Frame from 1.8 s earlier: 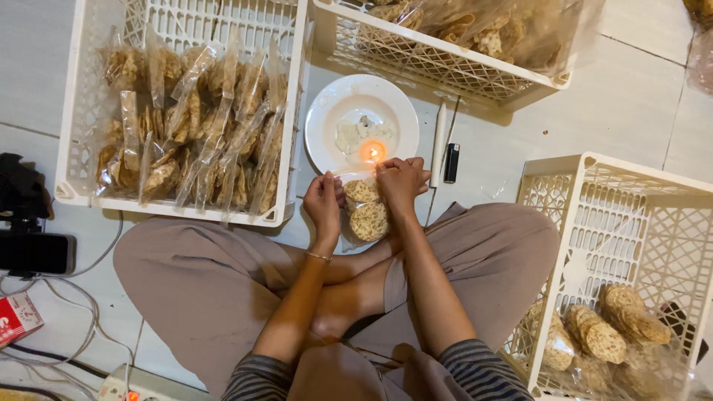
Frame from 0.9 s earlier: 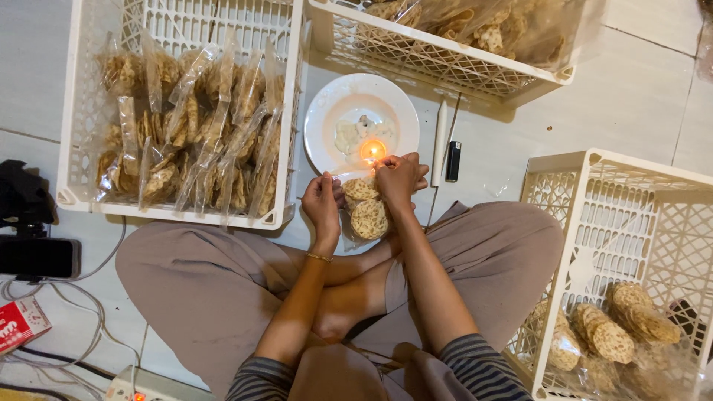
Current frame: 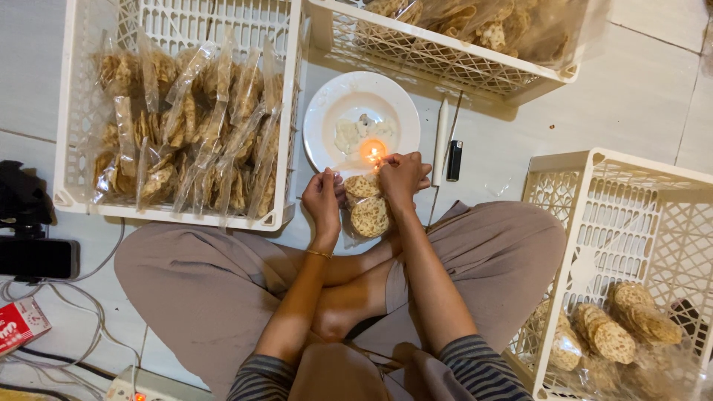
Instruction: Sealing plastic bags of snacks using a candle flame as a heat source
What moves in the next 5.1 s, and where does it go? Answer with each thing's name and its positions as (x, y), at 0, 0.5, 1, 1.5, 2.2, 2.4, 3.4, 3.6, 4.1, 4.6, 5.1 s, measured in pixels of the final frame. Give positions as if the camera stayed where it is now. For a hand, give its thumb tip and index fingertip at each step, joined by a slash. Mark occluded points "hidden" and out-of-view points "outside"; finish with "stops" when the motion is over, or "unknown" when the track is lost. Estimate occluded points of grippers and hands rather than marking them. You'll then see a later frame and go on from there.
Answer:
clear plastic bag of round chips: (365, 203) (369, 203) (372, 205) (368, 207) (367, 217) (361, 218) (360, 220) (360, 221) (362, 217) (369, 215) (367, 208)
left hand: (328, 170)/(336, 175) (333, 169)/(340, 172) (338, 168)/(346, 172) (328, 178)/(340, 180) (323, 195)/(335, 193) (319, 196)/(329, 194) (323, 197)/(335, 198) (326, 198)/(338, 199) (322, 194)/(334, 193) (330, 184)/(340, 187) (334, 169)/(343, 174)
right hand: (383, 165)/(383, 169) (388, 165)/(388, 168) (390, 163)/(393, 169) (394, 166)/(388, 167) (390, 187)/(390, 185) (393, 195)/(401, 169) (386, 198)/(386, 181) (382, 200)/(382, 187) (394, 187)/(390, 190) (393, 177)/(388, 180) (388, 163)/(387, 170)

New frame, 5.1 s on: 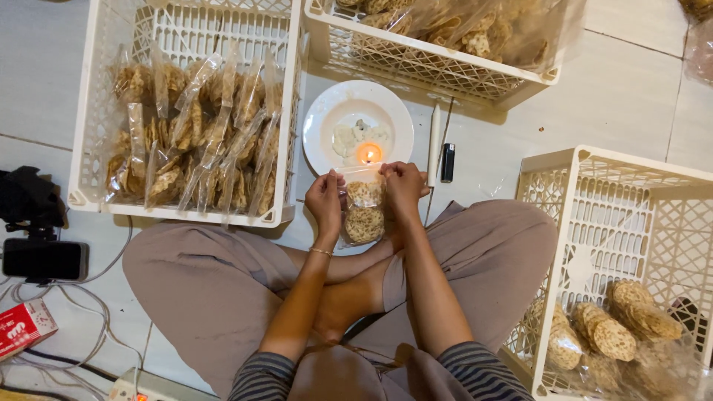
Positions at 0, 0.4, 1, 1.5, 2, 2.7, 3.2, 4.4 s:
clear plastic bag of round chips: (363, 207) (363, 204) (364, 202) (368, 200) (370, 199) (364, 199) (360, 209) (328, 245)
left hand: (331, 170)/(340, 175) (334, 168)/(340, 172) (331, 165)/(338, 170) (338, 165)/(343, 168) (345, 163)/(349, 168) (333, 163)/(343, 167) (321, 182)/(331, 181) (279, 233)/(292, 227)
right hand: (383, 165)/(382, 172) (381, 164)/(385, 170) (383, 163)/(385, 167) (386, 161)/(390, 166) (392, 162)/(396, 166) (386, 162)/(384, 168) (380, 175)/(379, 163) (345, 206)/(336, 202)

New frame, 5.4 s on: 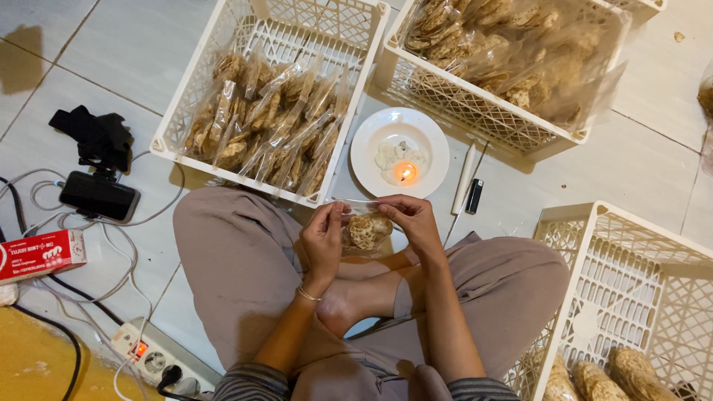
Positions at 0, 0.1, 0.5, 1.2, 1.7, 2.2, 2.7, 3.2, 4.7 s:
clear plastic bag of round chips: (367, 229) (368, 230) (368, 229) (382, 239) (390, 237) (397, 226) (393, 225) (393, 218) (394, 209)
left hand: (335, 206)/(345, 206) (336, 206)/(346, 207) (336, 205)/(348, 206) (366, 210)/(372, 212) (389, 209)/(391, 209) (381, 190)/(386, 193) (379, 183)/(382, 187) (379, 180)/(383, 185) (382, 172)/(385, 178)
right hand: (379, 207)/(376, 200) (380, 207)/(378, 198) (382, 204)/(378, 196) (387, 224)/(387, 212) (395, 214)/(390, 207) (421, 197)/(422, 186) (423, 188)/(419, 194) (425, 186)/(427, 177) (422, 190)/(420, 178)

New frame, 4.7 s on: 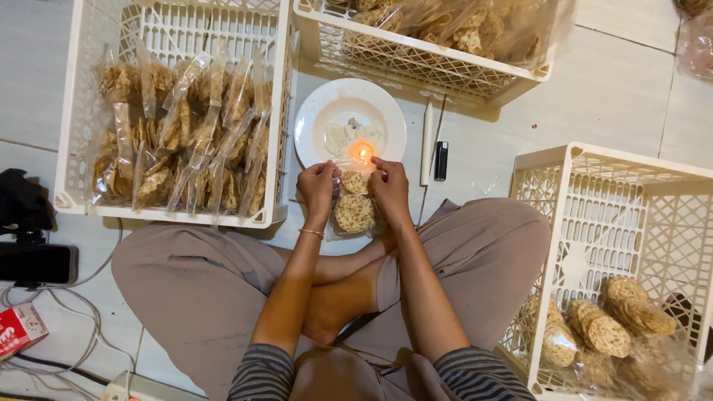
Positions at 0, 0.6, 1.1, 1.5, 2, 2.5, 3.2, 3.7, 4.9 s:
clear plastic bag of round chips: (353, 200) (355, 199) (354, 196) (356, 194) (359, 194) (362, 194) (345, 201) (320, 224) (309, 255)
left hand: (330, 162)/(336, 168) (331, 161)/(335, 165) (329, 159)/(334, 163) (334, 157)/(337, 161) (337, 156)/(341, 161) (342, 155)/(346, 159) (314, 168)/(323, 172) (290, 201)/(299, 200) (288, 232)/(297, 233)
right hand: (378, 173)/(374, 158) (378, 172)/(376, 156) (377, 170)/(375, 155) (378, 168)/(378, 153) (382, 168)/(381, 153) (387, 168)/(388, 152) (363, 165)/(372, 148) (336, 200)/(338, 197) (323, 235)/(308, 218)

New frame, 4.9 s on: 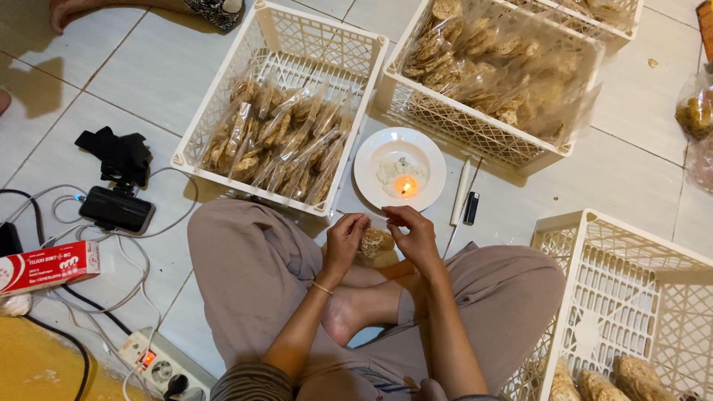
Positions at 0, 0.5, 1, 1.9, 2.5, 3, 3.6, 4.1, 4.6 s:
clear plastic bag of round chips: (374, 239) (376, 242) (376, 242) (378, 238) (376, 238) (375, 238) (381, 231) (395, 228) (396, 227)
left hand: (364, 216)/(370, 219) (365, 217)/(371, 220) (368, 218)/(373, 222) (364, 216)/(367, 215) (363, 215)/(366, 214) (360, 214)/(363, 214) (360, 206)/(364, 205) (380, 188)/(382, 192) (383, 196)/(384, 198)
right hand: (388, 227)/(382, 209) (388, 226)/(382, 209) (383, 226)/(380, 219) (390, 225)/(388, 219) (389, 223)/(388, 220) (393, 221)/(392, 217) (401, 210)/(399, 201) (422, 201)/(408, 207) (420, 197)/(410, 203)

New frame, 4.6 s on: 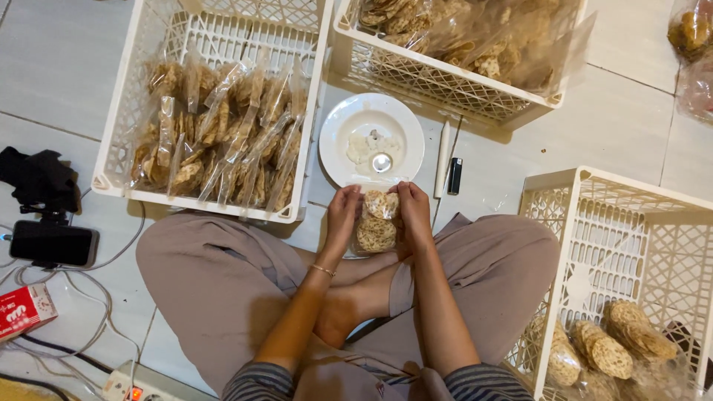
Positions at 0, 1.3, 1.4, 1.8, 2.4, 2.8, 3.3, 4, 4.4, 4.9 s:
clear plastic bag of round chips: (377, 219) (360, 226) stops
long white candle: (442, 159) (440, 149) (437, 149) (437, 148) (406, 151) (400, 152) (395, 152) stops
left hand: (357, 187)/(359, 187) (362, 213)/(355, 201) (360, 214)/(353, 202) (355, 212)/(351, 201) stops
right hand: (399, 183)/(389, 190) (436, 164)/(445, 162) (434, 165)/(444, 165) (431, 159)/(438, 156) (398, 156)/(404, 144) (395, 159)/(399, 146) (392, 159)/(395, 148) stops

